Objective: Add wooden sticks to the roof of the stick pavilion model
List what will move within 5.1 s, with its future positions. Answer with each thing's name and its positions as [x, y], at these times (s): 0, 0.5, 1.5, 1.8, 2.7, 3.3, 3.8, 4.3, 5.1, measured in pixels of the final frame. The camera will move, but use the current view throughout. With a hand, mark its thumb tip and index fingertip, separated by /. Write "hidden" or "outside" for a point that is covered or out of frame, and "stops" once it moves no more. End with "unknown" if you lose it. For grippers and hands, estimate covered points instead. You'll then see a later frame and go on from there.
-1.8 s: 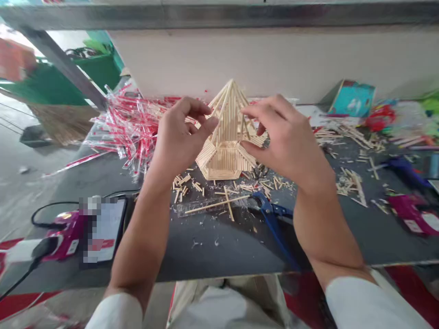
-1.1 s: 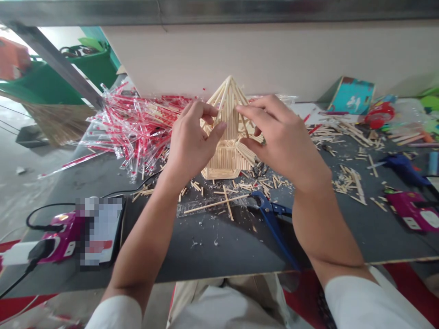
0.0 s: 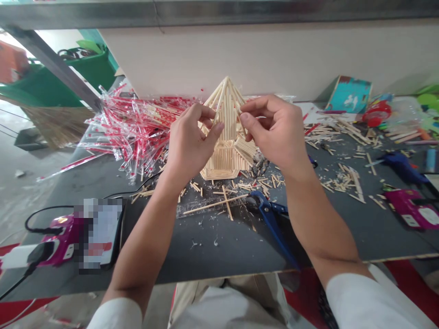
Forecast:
right hand: [241, 114]/[240, 110] [231, 104]/[241, 111] [231, 105]/[244, 112] [233, 110]/[243, 115] [232, 107]/[232, 119] [233, 104]/[232, 118] [240, 119]/[246, 115] [235, 143]/[232, 111] [236, 136]/[227, 113]

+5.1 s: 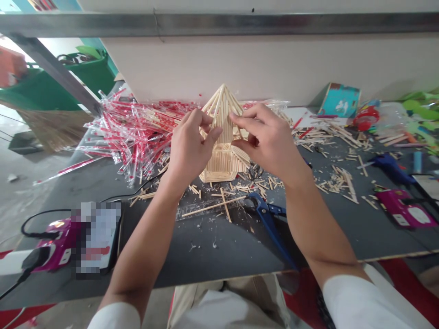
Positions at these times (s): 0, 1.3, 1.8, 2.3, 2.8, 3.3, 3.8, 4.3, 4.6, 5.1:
long thin wooden stick: [214, 207] [214, 207] [214, 207] [214, 207] [214, 207] [214, 207] [220, 200] [221, 195] [229, 186] [230, 194]
left hand: [215, 132]/[214, 128] [193, 118]/[190, 110] [173, 128]/[171, 122] [214, 201]/[212, 199] [216, 204]/[213, 201] [222, 210]/[218, 196] [214, 200]/[213, 200] [209, 197]/[213, 196] [201, 194]/[208, 191] [212, 200]/[220, 194]
right hand: [233, 140]/[224, 118] [273, 116]/[279, 118] [272, 155]/[267, 157] [271, 163]/[267, 165] [267, 164]/[264, 168] [252, 174]/[249, 170] [248, 177]/[245, 177] [245, 193]/[244, 192] [258, 182]/[257, 180] [243, 194]/[241, 192]

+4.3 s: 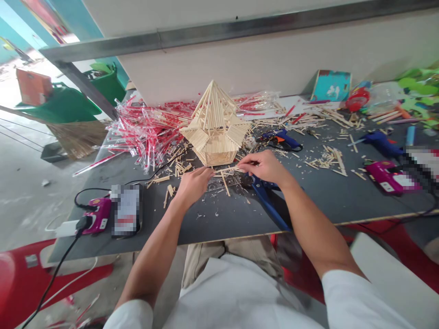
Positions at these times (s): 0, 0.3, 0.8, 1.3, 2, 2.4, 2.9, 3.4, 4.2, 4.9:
long thin wooden stick: [219, 171] [226, 163] [227, 170] [212, 161] [218, 152] [223, 156] [234, 137] [232, 141] [230, 141] [226, 137]
left hand: [210, 175]/[214, 175] [204, 172]/[209, 171] [213, 178]/[220, 173] [199, 174]/[206, 168] [216, 174]/[219, 176] [228, 166]/[230, 170] [241, 149]/[240, 154] [241, 150]/[240, 153] [237, 144]/[236, 149] [227, 141]/[227, 146]
right hand: [238, 168]/[239, 168] [249, 158]/[249, 158] [237, 169]/[237, 168] [265, 143]/[265, 145] [255, 151]/[254, 152] [248, 122]/[247, 120] [228, 112]/[232, 112] [224, 108]/[231, 111] [222, 115]/[227, 116] [221, 116]/[226, 118]

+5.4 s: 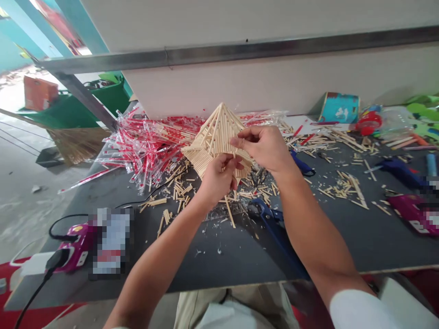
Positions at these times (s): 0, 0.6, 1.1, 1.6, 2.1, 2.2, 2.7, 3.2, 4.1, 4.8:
long thin wooden stick: [235, 170] [236, 173] [236, 172] [236, 174] [236, 174] [237, 173] [237, 174] [237, 176] [209, 204] [209, 203]
left hand: [236, 160]/[240, 163] [236, 161]/[241, 163] [237, 157]/[243, 159] [236, 156]/[241, 159] [235, 152]/[242, 154] [235, 152]/[242, 154] [236, 152]/[240, 154] [235, 153]/[240, 155] [225, 206]/[224, 206] [230, 204]/[228, 207]
right hand: [226, 141]/[233, 142] [229, 135]/[234, 143] [229, 135]/[234, 142] [229, 136]/[234, 142] [228, 137]/[234, 142] [229, 136]/[233, 142] [229, 136]/[233, 141] [228, 136]/[233, 142] [231, 204]/[228, 204] [232, 203]/[230, 203]

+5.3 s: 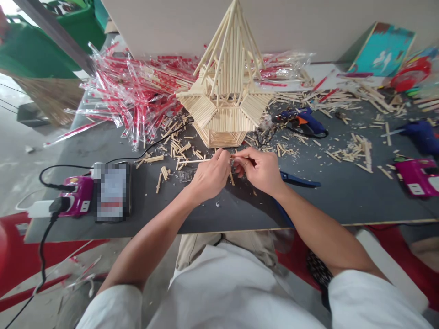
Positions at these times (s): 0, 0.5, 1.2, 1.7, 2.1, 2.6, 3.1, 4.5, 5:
blue-handled cutter: [284, 186] [284, 186] [284, 186] [284, 186] [284, 186] [284, 186] [278, 186] [257, 179] [255, 177]
left hand: [231, 161]/[228, 166] [231, 162]/[228, 166] [231, 161]/[231, 166] [230, 161]/[230, 161] [225, 165]/[222, 156] [223, 164]/[224, 162] [225, 165]/[226, 164] [221, 164]/[228, 154] [213, 165]/[227, 153]
right hand: [235, 160]/[232, 160] [234, 160]/[232, 160] [237, 158]/[233, 159] [239, 159]/[236, 159] [242, 156]/[240, 159] [253, 170]/[254, 153] [284, 198]/[292, 179] [255, 194]/[256, 197] [255, 193]/[254, 195]

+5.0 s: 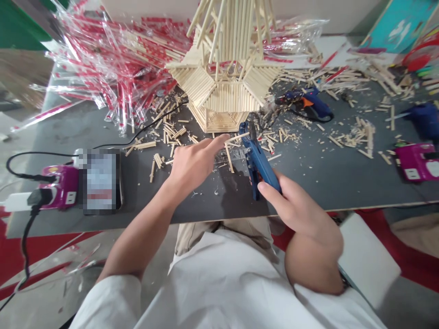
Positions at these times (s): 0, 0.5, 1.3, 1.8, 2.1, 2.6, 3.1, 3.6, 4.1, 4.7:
long thin wooden stick: [209, 148] [209, 150] [207, 152] [206, 152] [206, 153] [205, 154] [205, 153] [206, 153] [203, 152] [201, 156]
blue-handled cutter: [258, 163] [252, 165] [244, 166] [243, 166] [241, 166] [241, 165] [240, 166] [240, 166] [239, 161] [251, 164]
left hand: [211, 150]/[226, 137] [215, 152]/[227, 142] [218, 152]/[225, 148] stops
right hand: [258, 180]/[255, 182] [252, 182]/[245, 173] [245, 188]/[240, 173] [243, 189]/[239, 180] [243, 189]/[238, 178] [245, 187]/[238, 175] [243, 188]/[238, 181] [243, 186]/[240, 182] [243, 178]/[242, 189] [254, 181]/[257, 191]

